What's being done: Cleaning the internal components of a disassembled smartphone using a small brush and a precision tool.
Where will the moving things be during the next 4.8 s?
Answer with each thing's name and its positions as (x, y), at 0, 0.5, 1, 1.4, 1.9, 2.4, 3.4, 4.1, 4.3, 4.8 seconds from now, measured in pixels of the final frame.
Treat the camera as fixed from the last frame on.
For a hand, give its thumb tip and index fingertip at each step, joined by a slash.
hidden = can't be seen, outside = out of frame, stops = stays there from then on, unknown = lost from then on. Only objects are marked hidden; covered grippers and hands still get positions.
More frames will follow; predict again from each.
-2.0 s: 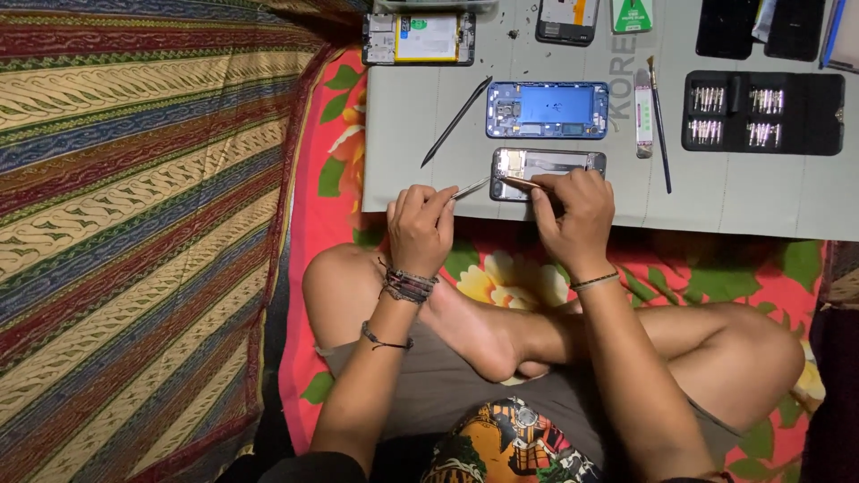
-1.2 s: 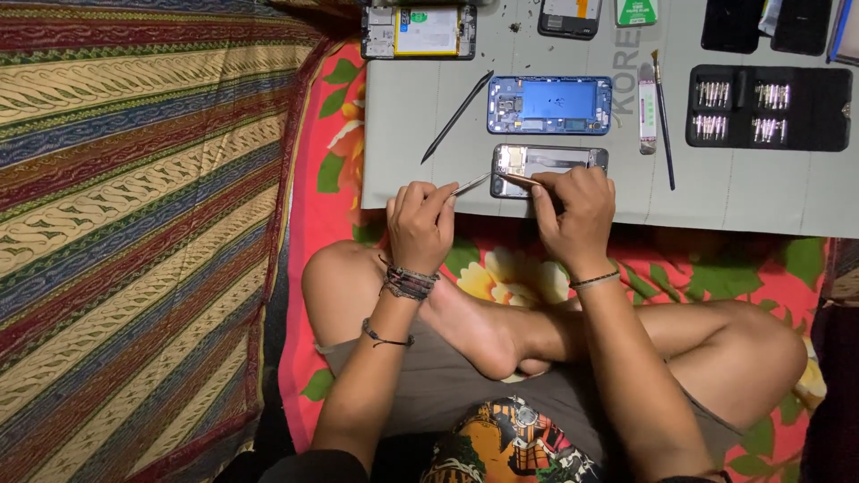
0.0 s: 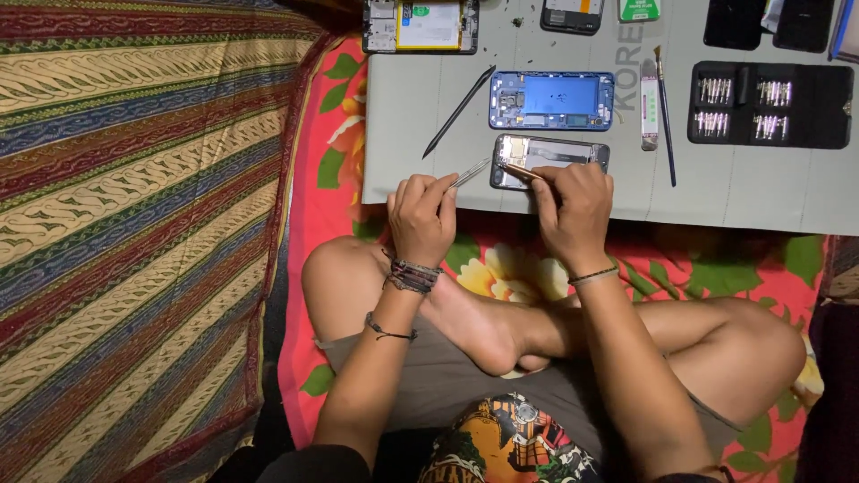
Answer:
copper precision screwdriver: (529, 173) (544, 160) (526, 150) (526, 151) (526, 151) (526, 150) (526, 153) hidden hidden hidden
right hand: (536, 181)/(535, 173) (547, 165)/(550, 152) (530, 135)/(529, 144) (529, 137)/(530, 147) (529, 138)/(530, 147) (524, 136)/(528, 148) (528, 139)/(529, 148) (510, 153)/(505, 137) (503, 159)/(503, 142) (508, 155)/(506, 144)

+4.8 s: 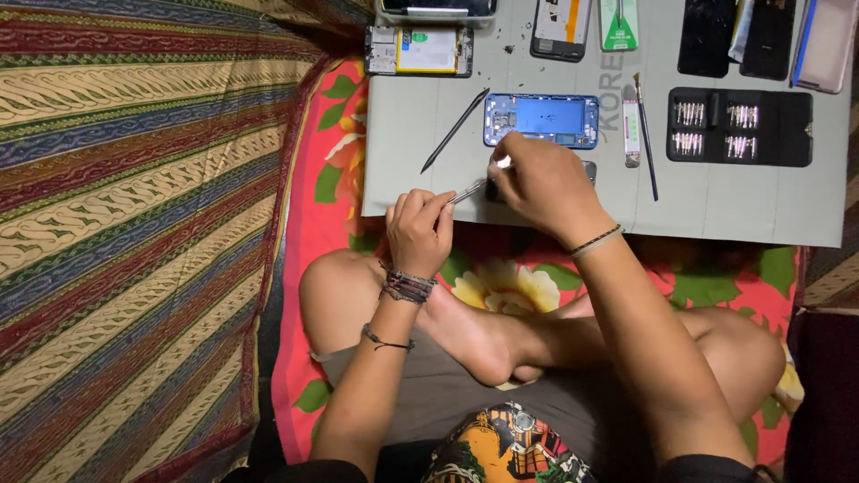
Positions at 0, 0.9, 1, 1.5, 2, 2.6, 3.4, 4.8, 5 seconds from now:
right hand: (503, 170)/(501, 160) (547, 175)/(548, 166) stops

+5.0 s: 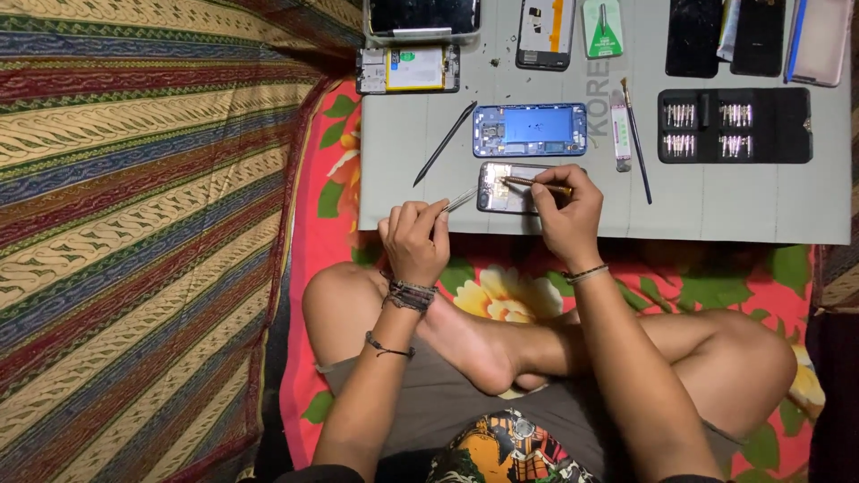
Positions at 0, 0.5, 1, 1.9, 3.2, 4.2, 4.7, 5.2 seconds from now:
metal tweezers: (455, 204) (439, 199) (472, 199) (537, 200) (559, 161) (532, 126) (545, 115) (581, 103)
copper precision screwdriver: (537, 184) (572, 141) (562, 151) (496, 155) (492, 141) (487, 137) stops
left hand: (445, 211)/(445, 204) (438, 207)/(438, 197) (487, 217)/(479, 214) (503, 212)/(497, 201) (465, 140)/(467, 164) (455, 129)/(468, 160) (454, 131)/(465, 161) (458, 151)/(464, 155)
right hand: (538, 184)/(540, 178) (564, 177)/(567, 159) (518, 221)/(524, 198) (538, 211)/(536, 192) (570, 176)/(558, 173) (522, 130)/(519, 107) (539, 118)/(538, 117) (567, 104)/(555, 102)

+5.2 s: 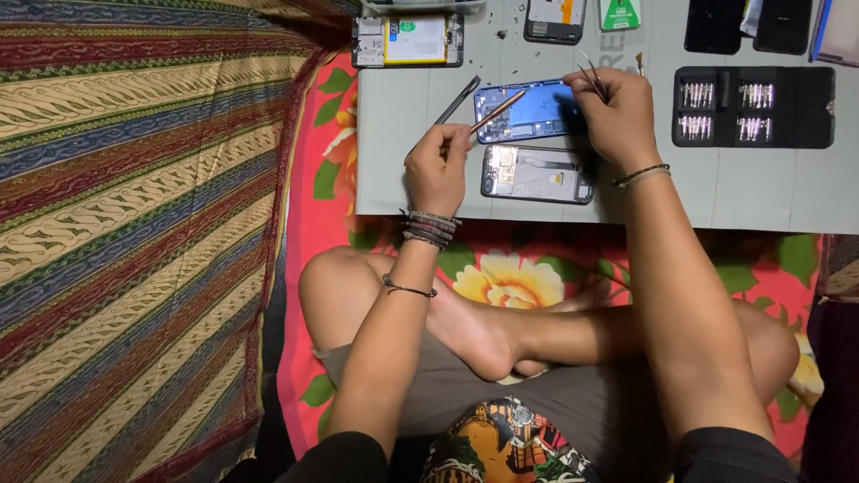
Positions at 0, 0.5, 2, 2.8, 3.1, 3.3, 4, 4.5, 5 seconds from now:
metal tweezers: (593, 81) (588, 79) (589, 79) (524, 108) (533, 105) (531, 106) (581, 80) (586, 124) (509, 175)
copper precision screwdriver: (494, 113) (485, 118) (472, 111) (482, 114) (485, 116) (487, 119) (479, 120) (406, 117) (423, 122)
left hand: (461, 131)/(467, 135) (458, 136)/(457, 134) (442, 131)/(438, 134) (450, 131)/(447, 124) (455, 134)/(447, 125) (461, 137)/(450, 126) (459, 139)/(447, 129) (394, 137)/(391, 127) (412, 147)/(414, 144)
right hand: (578, 81)/(565, 79) (573, 89)/(562, 85) (569, 89)/(551, 97) (507, 119)/(482, 111) (514, 117)/(491, 107) (510, 113)/(486, 104) (546, 81)/(547, 94) (569, 120)/(583, 99) (515, 175)/(511, 167)

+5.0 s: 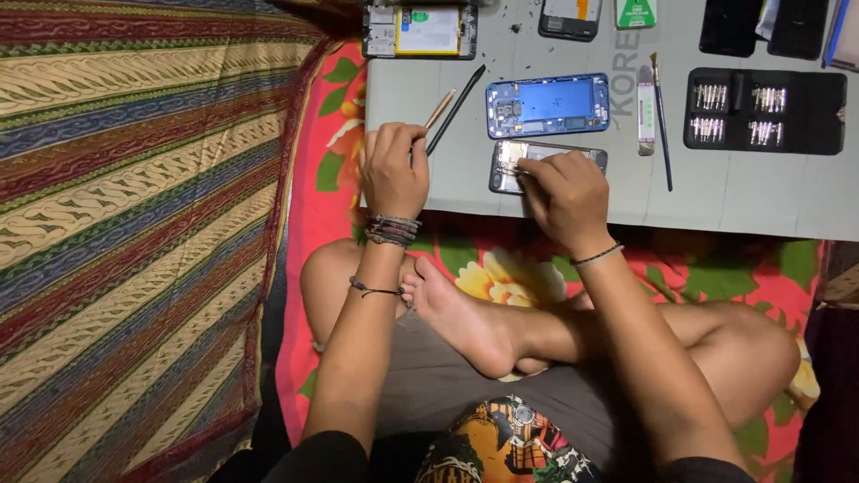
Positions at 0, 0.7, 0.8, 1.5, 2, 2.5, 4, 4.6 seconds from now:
copper precision screwdriver: (434, 115) (456, 112) stops
left hand: (421, 140)/(423, 137) (498, 187)/(490, 164) stops

